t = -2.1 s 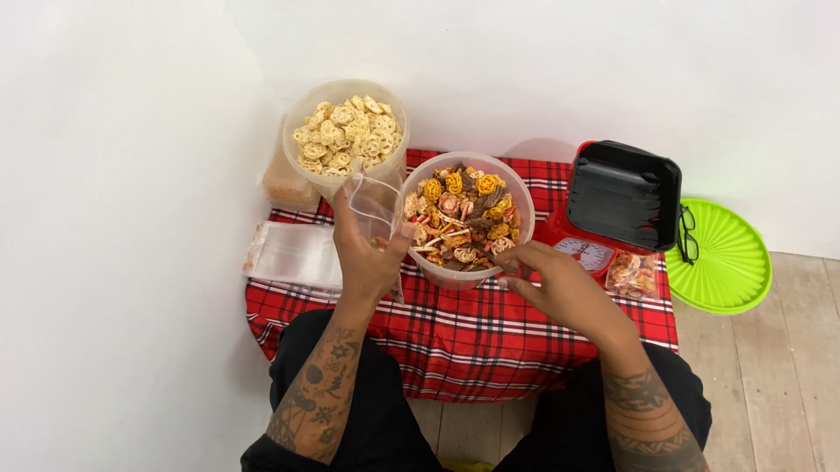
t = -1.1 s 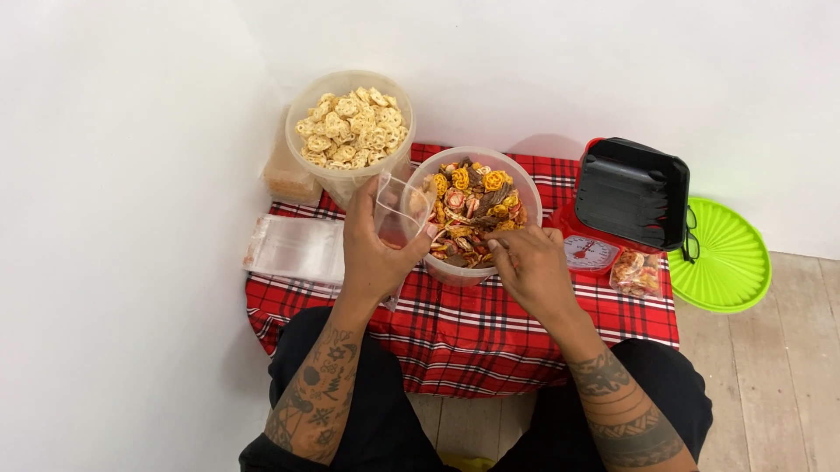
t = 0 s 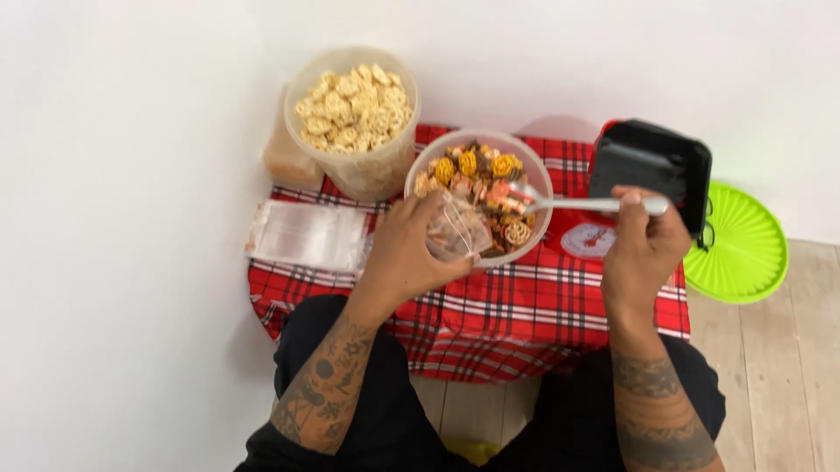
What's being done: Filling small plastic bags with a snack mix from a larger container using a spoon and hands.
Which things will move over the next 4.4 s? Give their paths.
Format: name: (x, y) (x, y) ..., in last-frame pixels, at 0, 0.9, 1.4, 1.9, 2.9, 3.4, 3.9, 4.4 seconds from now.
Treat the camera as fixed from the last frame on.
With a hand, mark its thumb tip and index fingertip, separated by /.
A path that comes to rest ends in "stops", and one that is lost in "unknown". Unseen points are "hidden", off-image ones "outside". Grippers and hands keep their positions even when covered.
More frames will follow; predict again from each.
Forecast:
clear plastic zip bag: (449, 233) (464, 242) stops
metal spoon: (581, 203) (531, 229) (517, 231) (495, 247) (514, 240) (514, 238) (489, 252) (489, 250)
left hand: (468, 262)/(441, 192) (497, 272)/(475, 194) (500, 285)/(485, 198) (495, 284)/(480, 198) (484, 287)/(480, 197) (492, 282)/(475, 191) stops
right hand: (632, 197)/(615, 194) (571, 230)/(553, 225) (554, 233)/(539, 232) (520, 249)/(505, 244) (557, 239)/(541, 237) (554, 238)/(538, 233) (516, 255)/(501, 252) (521, 249)/(506, 248)

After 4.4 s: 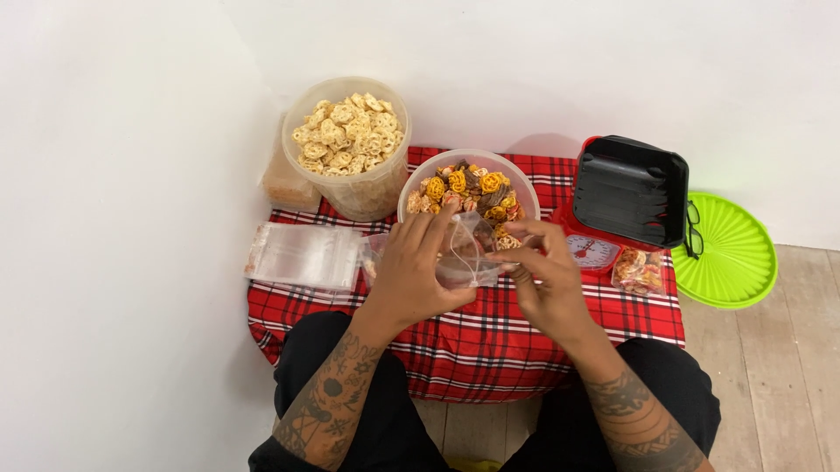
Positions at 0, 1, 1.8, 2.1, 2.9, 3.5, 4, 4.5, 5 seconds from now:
clear plastic zip bag: (451, 254) (437, 244) (423, 234) (429, 236) (457, 261) (477, 264) (494, 264) (490, 236) (489, 232)
metal spoon: (475, 258) (527, 225) (502, 230) (506, 235) hidden hidden hidden hidden hidden
left hand: (482, 286)/(458, 201) (459, 264)/(430, 190) (450, 249)/(410, 184) (456, 257)/(418, 188) (499, 311)/(458, 203) (464, 256)/(466, 199) (483, 268)/(473, 201) (487, 263)/(457, 210) (488, 260)/(454, 210)
right hand: (505, 256)/(491, 256) (581, 231)/(559, 227) (528, 244)/(521, 223) (533, 229)/(536, 218) (469, 294)/(484, 245) (474, 283)/(485, 232) (501, 260)/(502, 230) (535, 248)/(528, 219) (512, 262)/(507, 240)

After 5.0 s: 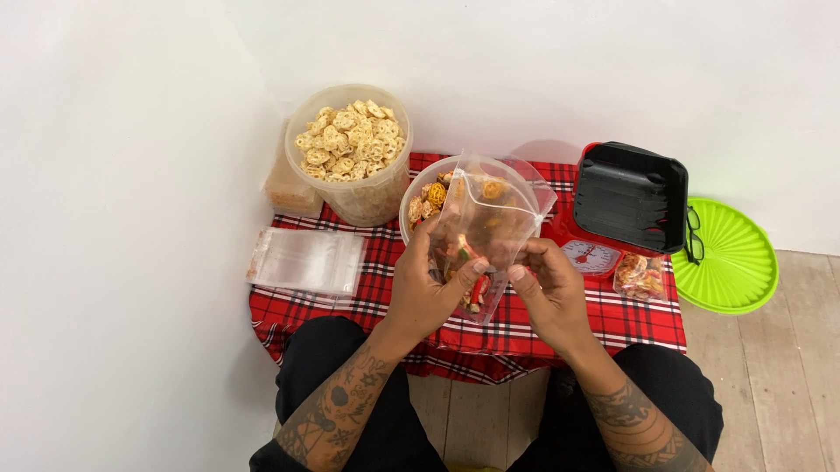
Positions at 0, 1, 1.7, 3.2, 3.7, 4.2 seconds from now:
clear plastic zip bag: (488, 236) (571, 208) (649, 158) (608, 157) (475, 240) (488, 264)
left hand: (487, 264)/(454, 214) (507, 235)/(522, 217) (653, 202)/(598, 156) (683, 198)/(583, 108) (497, 265)/(460, 196) (488, 294)/(484, 225)
right hand: (511, 266)/(506, 244) (605, 222)/(594, 202) (652, 197)/(686, 171) (663, 208)/(655, 211) (513, 295)/(546, 204) (497, 293)/(505, 224)

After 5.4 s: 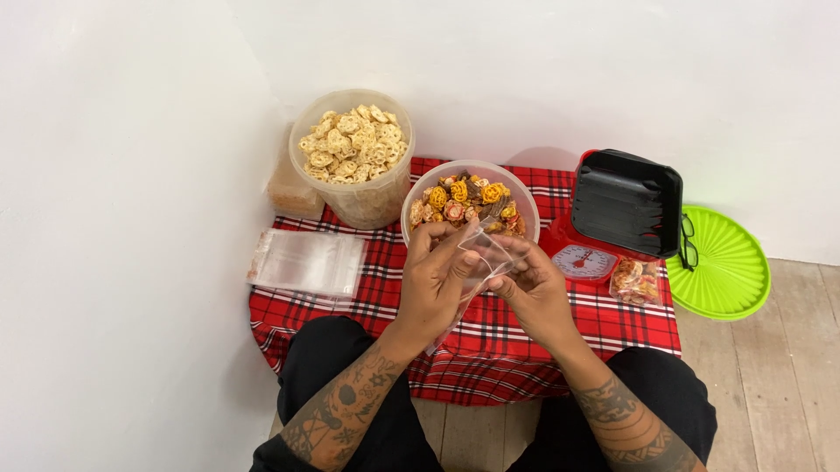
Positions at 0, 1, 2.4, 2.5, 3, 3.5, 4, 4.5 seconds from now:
clear plastic zip bag: (480, 266) (439, 249) (404, 247) (404, 247) (408, 245) (409, 239) (432, 246) (447, 260)
metal spoon: hidden hidden (482, 261) (487, 256) (488, 257) (507, 243) (551, 215) (491, 257)
left hand: (474, 254)/(479, 222) (473, 264)/(437, 203) (421, 244)/(401, 201) (426, 246)/(405, 204) (431, 245)/(411, 203) (445, 243)/(413, 194) (446, 278)/(425, 215) (466, 294)/(459, 218)
right hand: (492, 279)/(499, 234) (520, 256)/(533, 221) (492, 257)/(490, 254) (498, 253)/(498, 252) (505, 254)/(502, 247) (524, 234)/(522, 231) (590, 207)/(574, 204) (537, 247)/(514, 245)

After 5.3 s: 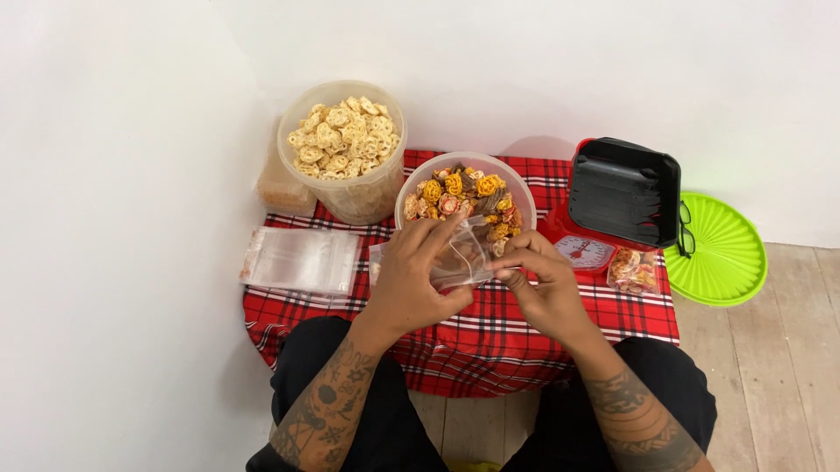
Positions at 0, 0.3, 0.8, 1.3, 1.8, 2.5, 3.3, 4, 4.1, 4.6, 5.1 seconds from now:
clear plastic zip bag: (449, 256) (447, 255) (425, 232) (375, 228) (374, 229) (389, 232) (396, 225) (425, 235) (423, 234) (415, 233) (437, 246)
metal spoon: (470, 269) (490, 260) (545, 204) (489, 241) (465, 250) (476, 250) (497, 227) (487, 236) (479, 240) (511, 224) (528, 221)
left hand: (473, 290)/(466, 212) (473, 286)/(460, 210) (438, 257)/(417, 192) (402, 230)/(358, 177) (405, 230)/(361, 178) (421, 237)/(379, 183) (434, 236)/(391, 180) (448, 265)/(416, 205) (447, 263)/(414, 205) (454, 255)/(411, 199) (468, 276)/(433, 216)
right hand: (495, 270)/(487, 269) (520, 257)/(511, 256) (616, 210)/(600, 196) (510, 237)/(504, 233) (481, 254)/(471, 250) (492, 248)/(486, 241) (535, 215)/(531, 210) (510, 233)/(503, 234) (493, 240)/(485, 235) (554, 214)/(540, 206) (578, 212)/(562, 207)

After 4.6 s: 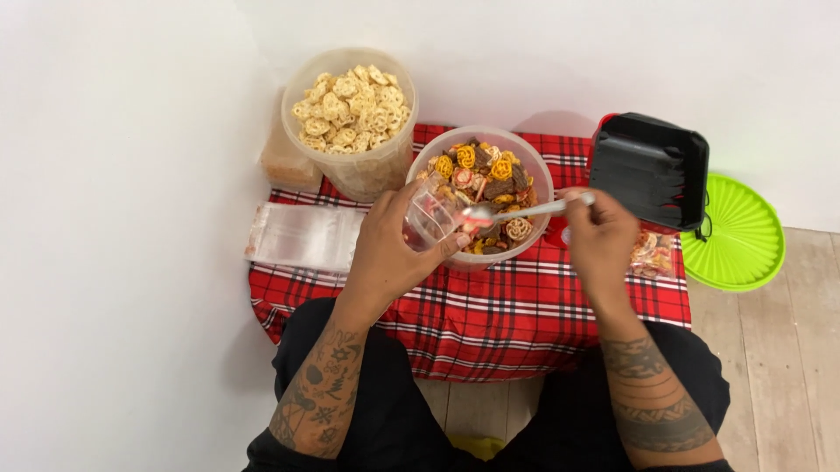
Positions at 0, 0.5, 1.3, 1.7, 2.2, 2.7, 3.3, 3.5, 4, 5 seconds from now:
clear plastic zip bag: (428, 219) (450, 233) (457, 241) (457, 241) (456, 241) (457, 241) (457, 243) (455, 243) (454, 239) (422, 218)
metal spoon: (528, 211) (546, 209) (520, 222) (504, 231) (504, 229) (496, 240) (476, 258) (498, 241) (510, 230) (502, 238)
left hand: (469, 244)/(424, 183) (483, 266)/(446, 201) (478, 276)/(465, 198) (484, 279)/(465, 200) (483, 276)/(465, 199) (484, 277)/(468, 195) (486, 278)/(467, 197) (483, 278)/(465, 194) (475, 272)/(462, 191) (449, 234)/(412, 169)
right hand: (574, 201)/(560, 193) (602, 201)/(584, 195) (565, 219)/(544, 219) (540, 229)/(525, 228) (542, 227)/(528, 223) (529, 237)/(518, 232) (504, 255)/(492, 253) (535, 236)/(521, 235) (555, 229)/(538, 223) (527, 258)/(519, 248)

